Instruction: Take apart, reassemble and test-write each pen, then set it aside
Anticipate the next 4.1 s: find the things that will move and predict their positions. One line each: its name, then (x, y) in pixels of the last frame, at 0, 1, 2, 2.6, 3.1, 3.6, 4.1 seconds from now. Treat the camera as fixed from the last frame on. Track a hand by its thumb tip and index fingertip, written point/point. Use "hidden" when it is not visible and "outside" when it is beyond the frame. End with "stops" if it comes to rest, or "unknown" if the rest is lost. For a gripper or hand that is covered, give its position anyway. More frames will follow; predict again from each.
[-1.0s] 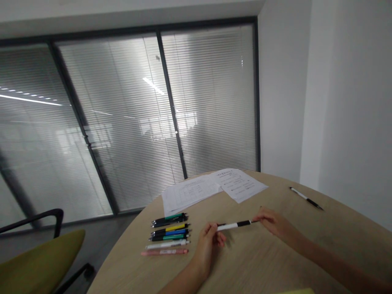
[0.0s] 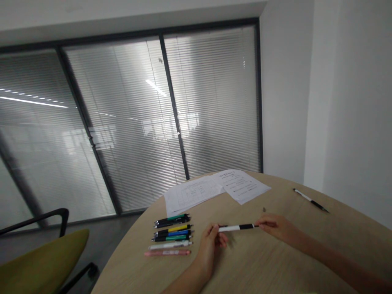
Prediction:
white pen barrel: (229, 229) (226, 225) (222, 222) (223, 224) (223, 224) (220, 221) (219, 222)
black rubber pen grip: (246, 226) (242, 221) (237, 216) (238, 219) (236, 218) (232, 215) (232, 215)
thin ink refill: (255, 225) (252, 219) (242, 213) (242, 215) (250, 215) (253, 213) (248, 217)
left hand: (220, 223)/(222, 230) (218, 222)/(220, 229) (214, 220)/(217, 228) (215, 222)/(218, 228) (214, 221)/(217, 229) (211, 220)/(215, 227) (210, 219)/(215, 229)
right hand: (259, 226)/(254, 228) (266, 211)/(259, 210) (258, 208)/(257, 209) (247, 215)/(244, 217) (263, 212)/(262, 216) (268, 218)/(259, 217) (258, 222)/(252, 221)

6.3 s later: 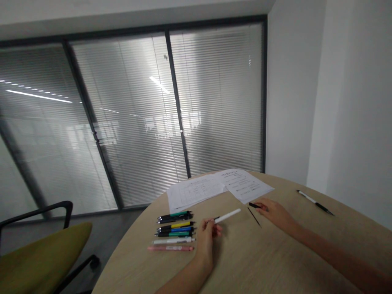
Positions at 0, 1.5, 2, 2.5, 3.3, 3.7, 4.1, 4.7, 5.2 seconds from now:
white pen barrel: (227, 216) (225, 214) (229, 206) (230, 200) (230, 197) (230, 208) (230, 201) (221, 218) (222, 219)
left hand: (215, 220)/(216, 224) (220, 218)/(224, 216) (223, 201)/(227, 202) (225, 193)/(228, 194) (225, 187)/(227, 192) (227, 196)/(230, 201) (225, 188)/(227, 193) (221, 229)/(223, 227) (227, 241)/(226, 235)
right hand: (258, 209)/(252, 206) (269, 217)/(263, 215) (272, 211)/(268, 212) (271, 210)/(267, 211) (272, 213)/(266, 213) (270, 214)/(265, 215) (269, 215)/(264, 217) (268, 221)/(263, 221) (268, 228)/(263, 229)

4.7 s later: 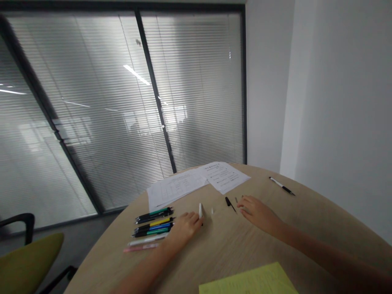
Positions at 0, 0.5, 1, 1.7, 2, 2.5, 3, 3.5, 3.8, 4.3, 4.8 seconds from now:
white pen barrel: (200, 212) (201, 213) (201, 214) (200, 208) (202, 205) (214, 214) (217, 219) (218, 222) (212, 212) (206, 206) (209, 210)
small white plastic click piece: (212, 211) (212, 211) (212, 211) (212, 210) (218, 208) (236, 211) (235, 214) hidden hidden hidden hidden
left hand: (199, 222)/(202, 221) (205, 233)/(205, 228) (203, 220)/(198, 226) (197, 218)/(195, 222) (197, 217)/(197, 220) (201, 222)/(203, 221) (203, 225)/(204, 225) (204, 228)/(206, 228) (201, 222)/(203, 223) (200, 219)/(200, 221) (199, 219)/(200, 219)
right hand: (242, 210)/(238, 210) (243, 216)/(239, 217) (247, 209)/(242, 208) (216, 212)/(212, 209) (222, 208)/(220, 210) (240, 214)/(236, 208) (240, 215)/(238, 217) (238, 221)/(233, 217) (241, 217)/(233, 207) (228, 205)/(227, 203) (235, 202)/(229, 200)

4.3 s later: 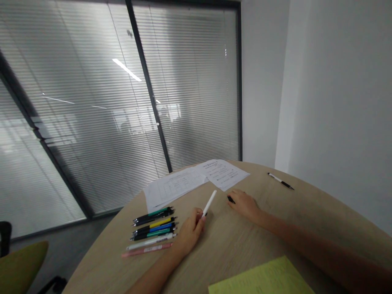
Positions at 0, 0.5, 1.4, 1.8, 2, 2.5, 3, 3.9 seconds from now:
white pen barrel: (209, 204) (211, 208) (218, 216) (217, 216) (217, 217) (217, 219) (216, 225) (200, 211)
black rubber pen grip: (230, 199) (233, 196) (237, 209) (236, 209) (236, 209) (236, 211) (231, 220) (212, 200)
left hand: (203, 218)/(203, 220) (201, 217)/(202, 218) (203, 222)/(205, 221) (205, 224)/(206, 223) (206, 225)/(207, 224) (206, 225)/(208, 227) (210, 231)/(212, 229) (196, 219)/(198, 218)
right hand: (230, 202)/(228, 200) (237, 199)/(231, 197) (242, 208)/(235, 208) (240, 210)/(235, 205) (239, 211)/(235, 205) (240, 211)/(237, 211) (236, 220)/(231, 217) (242, 206)/(241, 209)

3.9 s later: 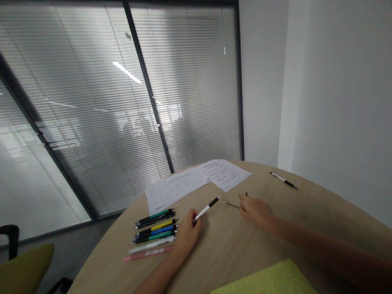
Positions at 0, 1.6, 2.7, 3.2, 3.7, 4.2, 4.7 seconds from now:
white pen barrel: (202, 212) (217, 223) (210, 214) (215, 219) stops
black rubber pen grip: (214, 202) (230, 216) (218, 203) (227, 213) stops
thin ink refill: (235, 206) (241, 212) (224, 197) (237, 209) (237, 210) (238, 212) (237, 209)
small metal spring: (239, 196) (239, 196) (238, 197) (242, 206) (242, 207) (241, 211) (241, 208)
left hand: (197, 220)/(200, 219) (211, 228)/(213, 228) (205, 222)/(209, 223) (208, 225)/(211, 225) stops
right hand: (245, 207)/(243, 210) (249, 217)/(241, 210) (240, 197)/(238, 202) (249, 206)/(241, 198) (249, 208)/(241, 201) (247, 212)/(238, 205) (247, 207)/(240, 199)

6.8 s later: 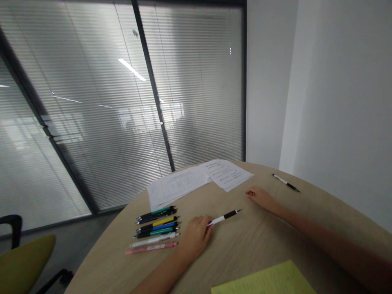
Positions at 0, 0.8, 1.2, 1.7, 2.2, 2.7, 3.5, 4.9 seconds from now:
white pen barrel: (217, 220) (219, 223) (220, 223) (221, 225) (223, 228) (224, 229) (223, 228) (228, 236)
black rubber pen grip: (230, 215) (232, 220) (233, 221) (234, 222) (237, 225) (238, 225) (237, 226) (242, 232)
thin ink refill: (239, 210) (242, 217) (243, 218) hidden hidden hidden hidden hidden
small metal spring: (239, 210) (242, 217) (243, 218) hidden hidden hidden hidden hidden
metal pen tip cone: (248, 198) (248, 217) (247, 217) (245, 220) (245, 223) (247, 223) (247, 224) (251, 230)
left hand: (211, 225)/(213, 225) (212, 228)/(214, 227) (214, 228)/(215, 228) (215, 228)/(215, 230) (216, 230)/(217, 233) (218, 231)/(218, 234) (217, 231)/(217, 233) (218, 237)/(222, 236)

